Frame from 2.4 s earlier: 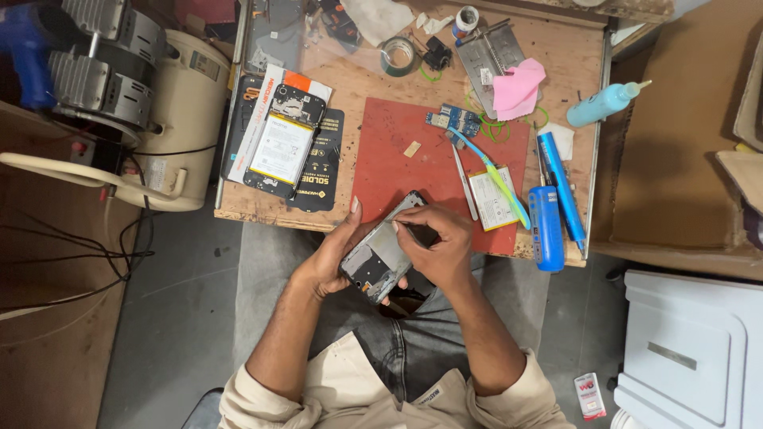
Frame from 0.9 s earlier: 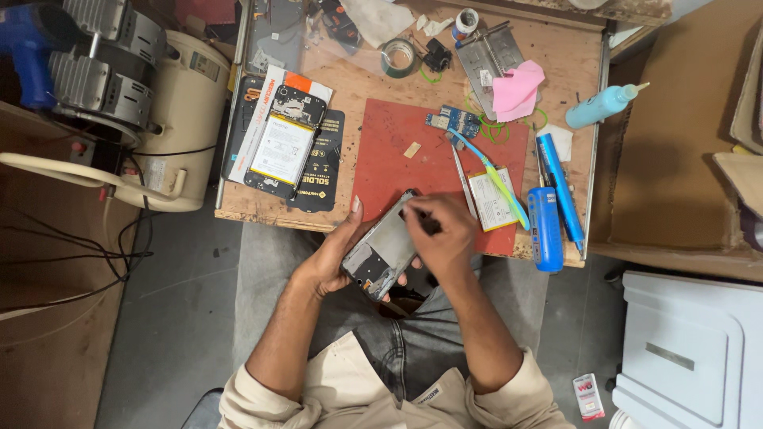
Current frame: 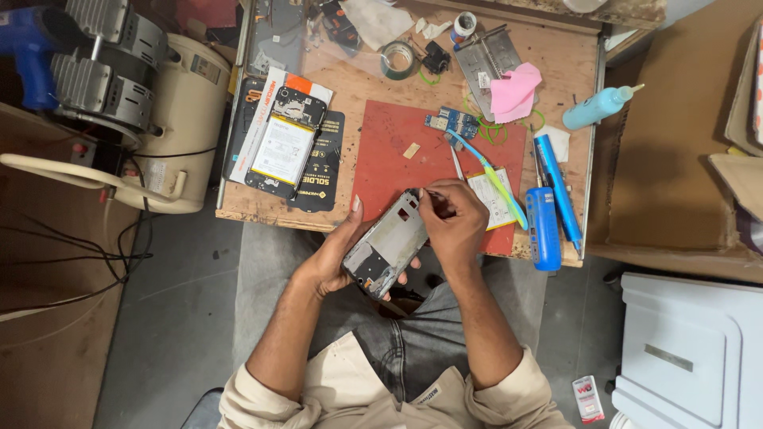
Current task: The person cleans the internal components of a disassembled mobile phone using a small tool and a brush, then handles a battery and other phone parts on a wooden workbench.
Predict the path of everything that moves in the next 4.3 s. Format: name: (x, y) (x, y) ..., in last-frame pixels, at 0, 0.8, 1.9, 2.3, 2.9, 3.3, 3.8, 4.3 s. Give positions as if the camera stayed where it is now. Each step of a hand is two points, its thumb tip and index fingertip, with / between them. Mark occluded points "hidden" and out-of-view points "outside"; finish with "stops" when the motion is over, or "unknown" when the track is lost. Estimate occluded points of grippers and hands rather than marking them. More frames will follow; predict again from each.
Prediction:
small metal scraping blade: (421, 194) (399, 211) (404, 201) (400, 212) (388, 224) (383, 228) (369, 241) (358, 257)
left hand: (353, 197)/(413, 217) (352, 197)/(411, 221) (355, 200)/(411, 219) (355, 201)/(406, 217) (352, 204)/(399, 216) (350, 202)/(396, 224) stops
right hand: (423, 192)/(430, 191) (407, 207)/(408, 204) (409, 204)/(412, 200) (402, 216)/(403, 211) (392, 224)/(394, 219) (385, 229)/(388, 224) (372, 240)/(377, 237) (364, 257)/(366, 251)

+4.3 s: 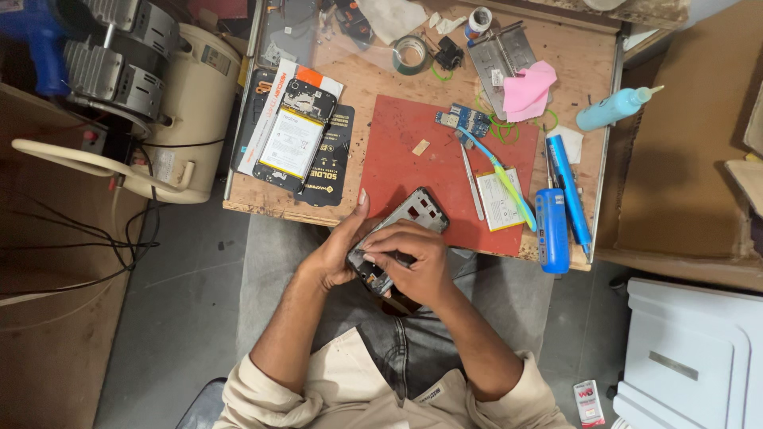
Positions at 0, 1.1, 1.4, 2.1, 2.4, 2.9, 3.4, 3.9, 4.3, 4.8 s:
small metal scraping blade: (364, 254) (353, 263) (359, 259) (373, 244) (392, 226) (408, 212) (378, 238) (431, 193) (438, 195) (431, 199)
left hand: (357, 196)/(402, 221) (356, 196)/(400, 224) (357, 196)/(401, 226) (358, 196)/(405, 225) (357, 195)/(406, 222) (358, 195)/(413, 225) (359, 196)/(405, 226) (358, 193)/(421, 223) stops
right hand: (370, 254)/(372, 248) (358, 261)/(364, 257) (363, 256)/(369, 252) (376, 242)/(379, 238) (393, 227)/(398, 221) (409, 212)/(414, 208) (382, 238)/(389, 234) (435, 191)/(440, 185) (438, 194)/(442, 191) (439, 198)/(439, 193)

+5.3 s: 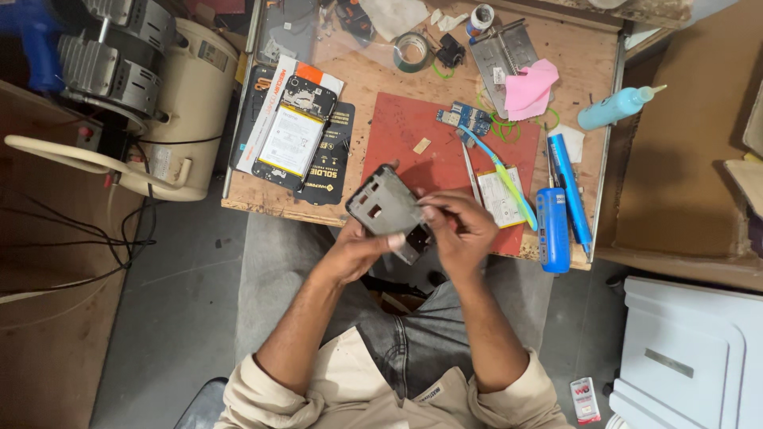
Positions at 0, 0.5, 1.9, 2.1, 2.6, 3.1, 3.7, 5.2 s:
gray metal phone frame: (390, 213) (402, 238) stops
small metal scraping blade: (423, 209) (394, 221) (394, 223) (380, 241) (384, 241) (407, 212) (417, 207) (390, 233)
left hand: (398, 238)/(401, 190) (400, 244)/(410, 213) (404, 246)/(409, 214) (405, 244)/(411, 210) (400, 237)/(406, 210) (401, 250)/(410, 212) (411, 249)/(420, 214) (401, 250)/(409, 207)
right hand: (427, 205)/(428, 198) (403, 220)/(404, 215) (396, 225)/(396, 220) (386, 236)/(389, 233) (386, 237)/(391, 234) (408, 215)/(413, 209) (422, 206)/(426, 200) (390, 234)/(393, 231)

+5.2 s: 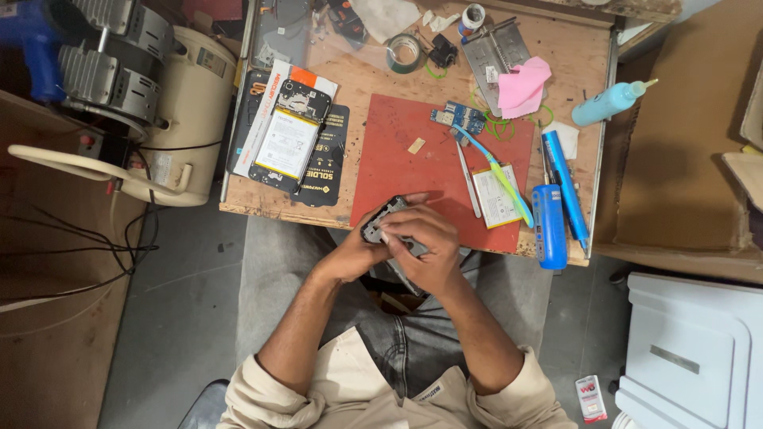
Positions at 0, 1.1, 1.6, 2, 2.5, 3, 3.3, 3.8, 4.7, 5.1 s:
gray metal phone frame: (398, 243) (397, 244) (397, 245) (396, 245) (396, 245) (399, 263) (408, 254) (414, 218) (428, 218) (426, 217)
small metal scraping blade: (384, 235) (387, 242) (390, 235) (389, 237) (389, 232) (408, 221) (419, 214) (438, 202) (400, 223) (403, 223)
left hand: (398, 250)/(405, 208) (398, 254)/(413, 202) (397, 251)/(410, 204) (396, 253)/(412, 201) (393, 254)/(411, 202) (408, 268)/(414, 221) (427, 279)/(395, 226) (385, 238)/(391, 185) (403, 258)/(418, 177) (398, 258)/(412, 174)
right hand: (385, 235)/(387, 233) (390, 240)/(394, 236) (392, 237)/(396, 232) (392, 236)/(395, 230) (390, 233)/(391, 228) (494, 198)/(500, 202) (484, 199)/(516, 172) (442, 199)/(458, 168) (404, 223)/(411, 219) (403, 224)/(411, 223)

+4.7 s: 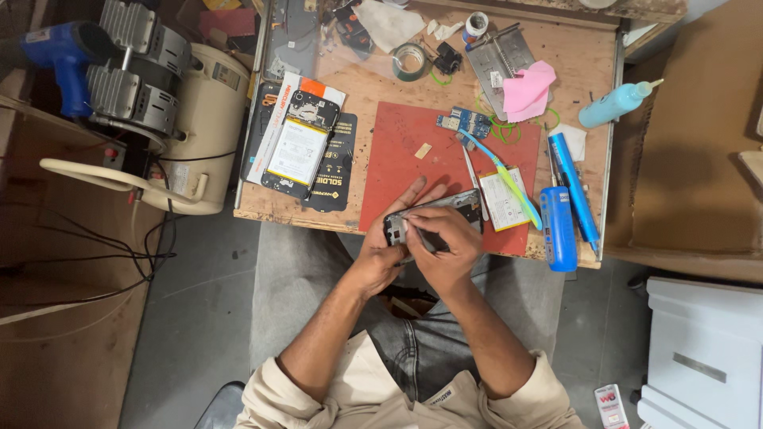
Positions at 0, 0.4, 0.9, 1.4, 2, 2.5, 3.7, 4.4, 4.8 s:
gray metal phone frame: (433, 218) (431, 217) (419, 218) (410, 215) (397, 197) (401, 191) (377, 216) (421, 240) (423, 240)
small metal scraping blade: (405, 223) (408, 222) (441, 200) (435, 195) (427, 182) hidden hidden (465, 209) (466, 202)
left hand: (409, 257)/(422, 178) (404, 257)/(416, 176) (406, 247)/(407, 171) (395, 242)/(399, 174) (387, 206)/(391, 168) (389, 192)/(393, 167) (365, 206)/(374, 204) (409, 246)/(418, 214) (415, 244)/(416, 224)
right hand: (409, 223)/(415, 219) (408, 224)/(415, 222) (440, 202)/(446, 200) (437, 197)/(441, 194) (428, 181)/(430, 178) (425, 175)/(426, 172) (403, 202)/(402, 202) (466, 213)/(469, 207) (467, 202)/(470, 199)

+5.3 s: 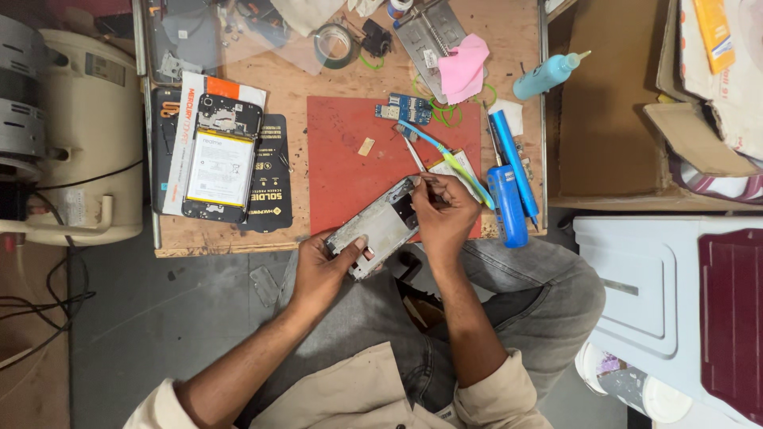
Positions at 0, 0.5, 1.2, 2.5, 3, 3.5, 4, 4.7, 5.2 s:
small metal scraping blade: (420, 179) (425, 176) (423, 175) (412, 186) (401, 192) (406, 192) (409, 189) (413, 187) (402, 193)
left hand: (363, 240)/(369, 247) (372, 239)/(364, 215) stops
right hand: (419, 180)/(420, 176) (423, 178)/(425, 175) (423, 176)/(426, 174) (413, 187)/(416, 182) (402, 193)/(405, 189) (406, 191)/(411, 186) (408, 188)/(411, 183) (411, 188)/(414, 182) (406, 192)/(408, 186)

